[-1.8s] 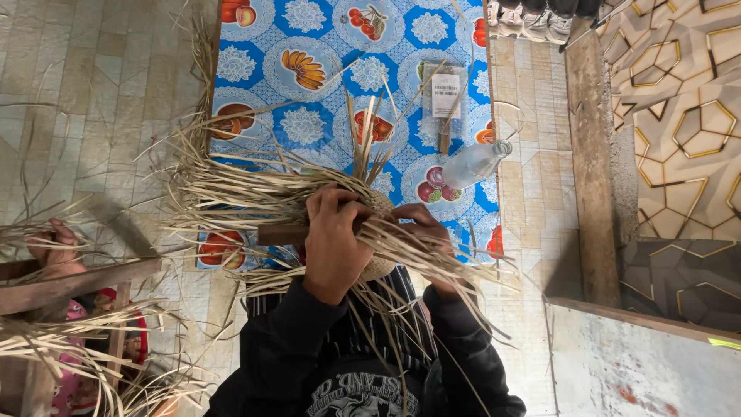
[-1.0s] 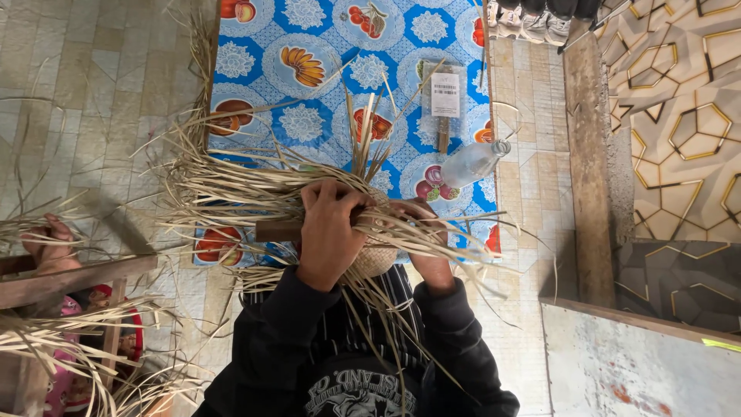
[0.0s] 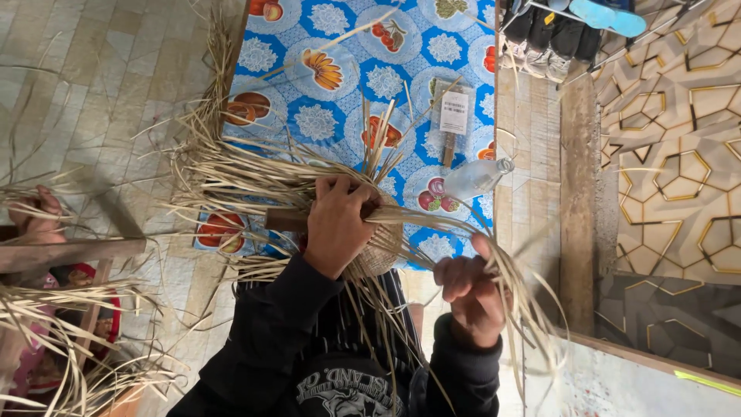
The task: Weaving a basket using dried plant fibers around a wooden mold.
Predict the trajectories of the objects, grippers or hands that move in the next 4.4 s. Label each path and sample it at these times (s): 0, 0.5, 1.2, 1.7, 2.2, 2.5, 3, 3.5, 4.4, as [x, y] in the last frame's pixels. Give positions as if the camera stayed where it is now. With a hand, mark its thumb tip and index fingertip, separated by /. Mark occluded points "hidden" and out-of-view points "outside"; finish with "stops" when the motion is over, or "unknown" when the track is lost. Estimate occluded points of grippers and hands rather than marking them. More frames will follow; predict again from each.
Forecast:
left hand: [376, 218]/[376, 203] [370, 188]/[355, 200] [345, 158]/[331, 178] [331, 148]/[329, 164] [327, 146]/[328, 144] [345, 138]/[329, 137] [318, 128]/[315, 142] [250, 87]/[264, 107] [390, 251]/[391, 220]
right hand: [482, 284]/[480, 238] [465, 311]/[465, 318] [435, 286]/[421, 300] [419, 323]/[430, 348] [426, 302]/[419, 305] [448, 332]/[423, 293] [439, 316]/[438, 330] [475, 315]/[470, 313] [455, 305]/[444, 293]

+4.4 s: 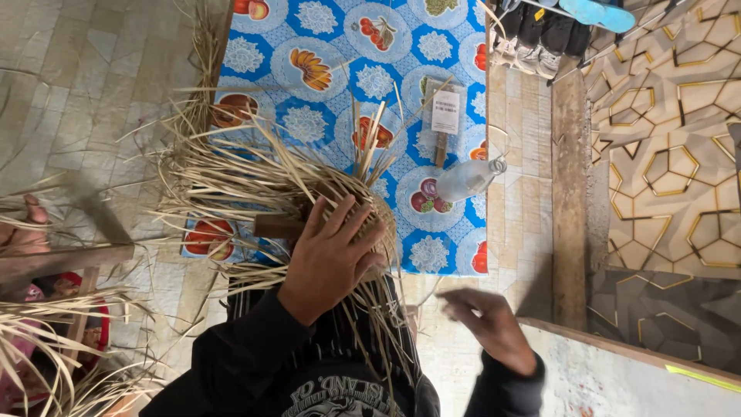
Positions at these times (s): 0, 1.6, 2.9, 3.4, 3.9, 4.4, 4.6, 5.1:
partly woven fiber basket on wooden mold: [357, 232] [350, 214] [325, 230] [325, 227] [335, 230] [345, 226] [348, 221] [345, 213]
left hand: [383, 256]/[384, 224] [352, 220]/[356, 201] [281, 308]/[261, 334] [332, 238]/[319, 246] [331, 241]/[327, 250] [334, 244]/[332, 255] [332, 249]/[330, 254] [332, 246]/[326, 254]
right hand: [450, 308]/[439, 296] [308, 316]/[287, 297] [343, 255]/[342, 236] [337, 256]/[342, 232] [343, 260]/[366, 231] [389, 229]/[385, 220] [384, 207]/[378, 206] [371, 202]/[367, 198]

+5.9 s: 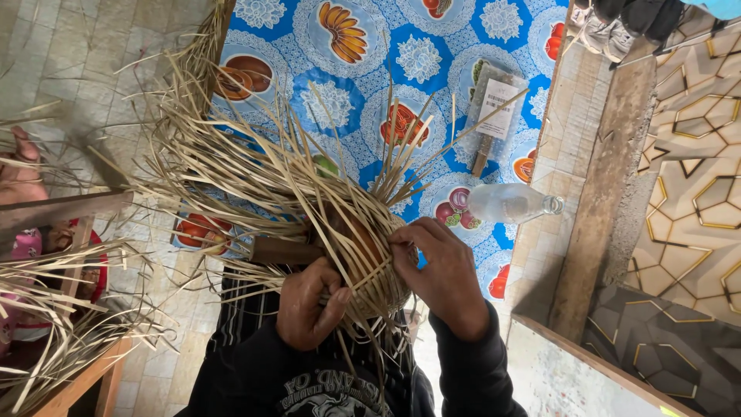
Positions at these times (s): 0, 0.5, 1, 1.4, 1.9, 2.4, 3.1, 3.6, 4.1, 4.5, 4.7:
left hand: [345, 292]/[338, 293] [344, 293]/[341, 292] [340, 294]/[338, 294] [340, 297]/[339, 296] [339, 295]/[336, 297] [342, 292]/[335, 297] [337, 297]/[324, 303] [344, 289]/[337, 293] stops
right hand: [398, 247]/[392, 244] [404, 240]/[398, 241] [405, 261]/[395, 244] [414, 245]/[411, 234] [413, 240]/[397, 227] [404, 261]/[399, 249] [336, 290]/[339, 297] outside/[198, 409] [416, 256]/[437, 232] [374, 258]/[377, 249] [419, 231]/[418, 235]

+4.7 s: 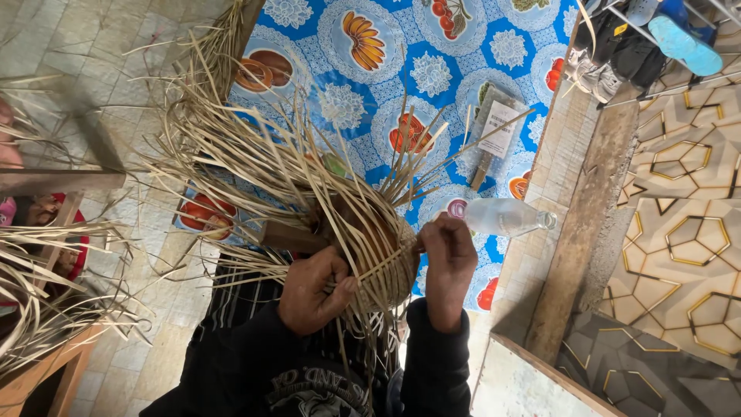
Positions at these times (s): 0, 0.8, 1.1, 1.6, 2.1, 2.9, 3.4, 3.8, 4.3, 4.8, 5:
partly woven fiber basket on wooden mold: [368, 248] [364, 260] [360, 275] [358, 291] [359, 283] [368, 274] [359, 270] [360, 273] [349, 265] [350, 283] [353, 281]
right hand: [425, 226]/[422, 229] [393, 309]/[419, 253] [375, 309]/[407, 255] [564, 263]/[574, 267] [328, 271]/[395, 172] [399, 267]/[417, 227] [420, 247]/[402, 244] [410, 257]/[397, 250] [329, 268]/[378, 241] [378, 256]/[372, 256] [424, 329]/[421, 302]

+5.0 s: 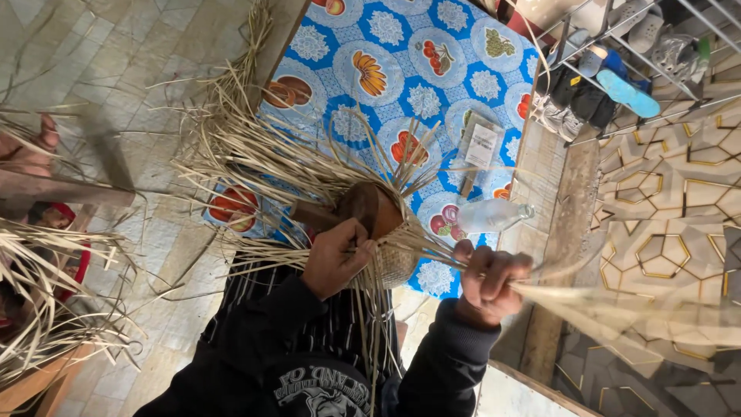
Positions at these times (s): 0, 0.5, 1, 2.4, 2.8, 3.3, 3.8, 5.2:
left hand: [372, 240]/[363, 247] [370, 239]/[364, 249] [376, 242]/[363, 248] [379, 234]/[387, 232] [383, 236]/[390, 228] [388, 238]/[395, 225] [395, 234]/[395, 224] [398, 229]/[393, 224]
right hand: [440, 252]/[435, 235] [376, 267]/[381, 236] [388, 274]/[379, 258] [391, 268]/[392, 248] [403, 235]/[398, 224] [414, 243]/[401, 222] [412, 255]/[404, 235] [420, 247]/[412, 246]

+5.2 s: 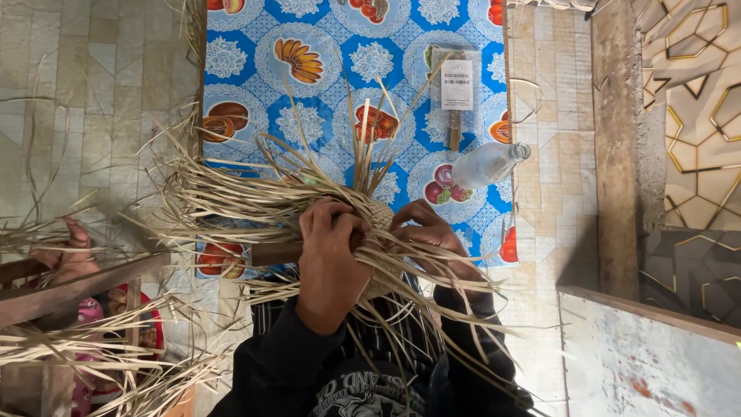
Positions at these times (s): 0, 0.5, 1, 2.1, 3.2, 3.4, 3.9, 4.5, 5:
partly woven fiber basket on wooden mold: [357, 246] [354, 246] [358, 245] [350, 252] [349, 251] [347, 251] [339, 252] [339, 266] [339, 253]
left hand: [369, 236]/[362, 232] [367, 233]/[360, 224] [365, 229]/[364, 229] [319, 177]/[323, 181] [379, 264]/[375, 233] [378, 264]/[374, 245] [352, 261]/[347, 248] [332, 277]/[318, 291] [242, 331]/[252, 321]
right hand: [393, 252]/[387, 251] [374, 223]/[365, 218] [386, 216]/[382, 210] [407, 299]/[413, 264] [395, 229]/[390, 222] [369, 224]/[366, 221] [363, 225]/[372, 225] [249, 388]/[249, 385] [327, 297]/[338, 260]

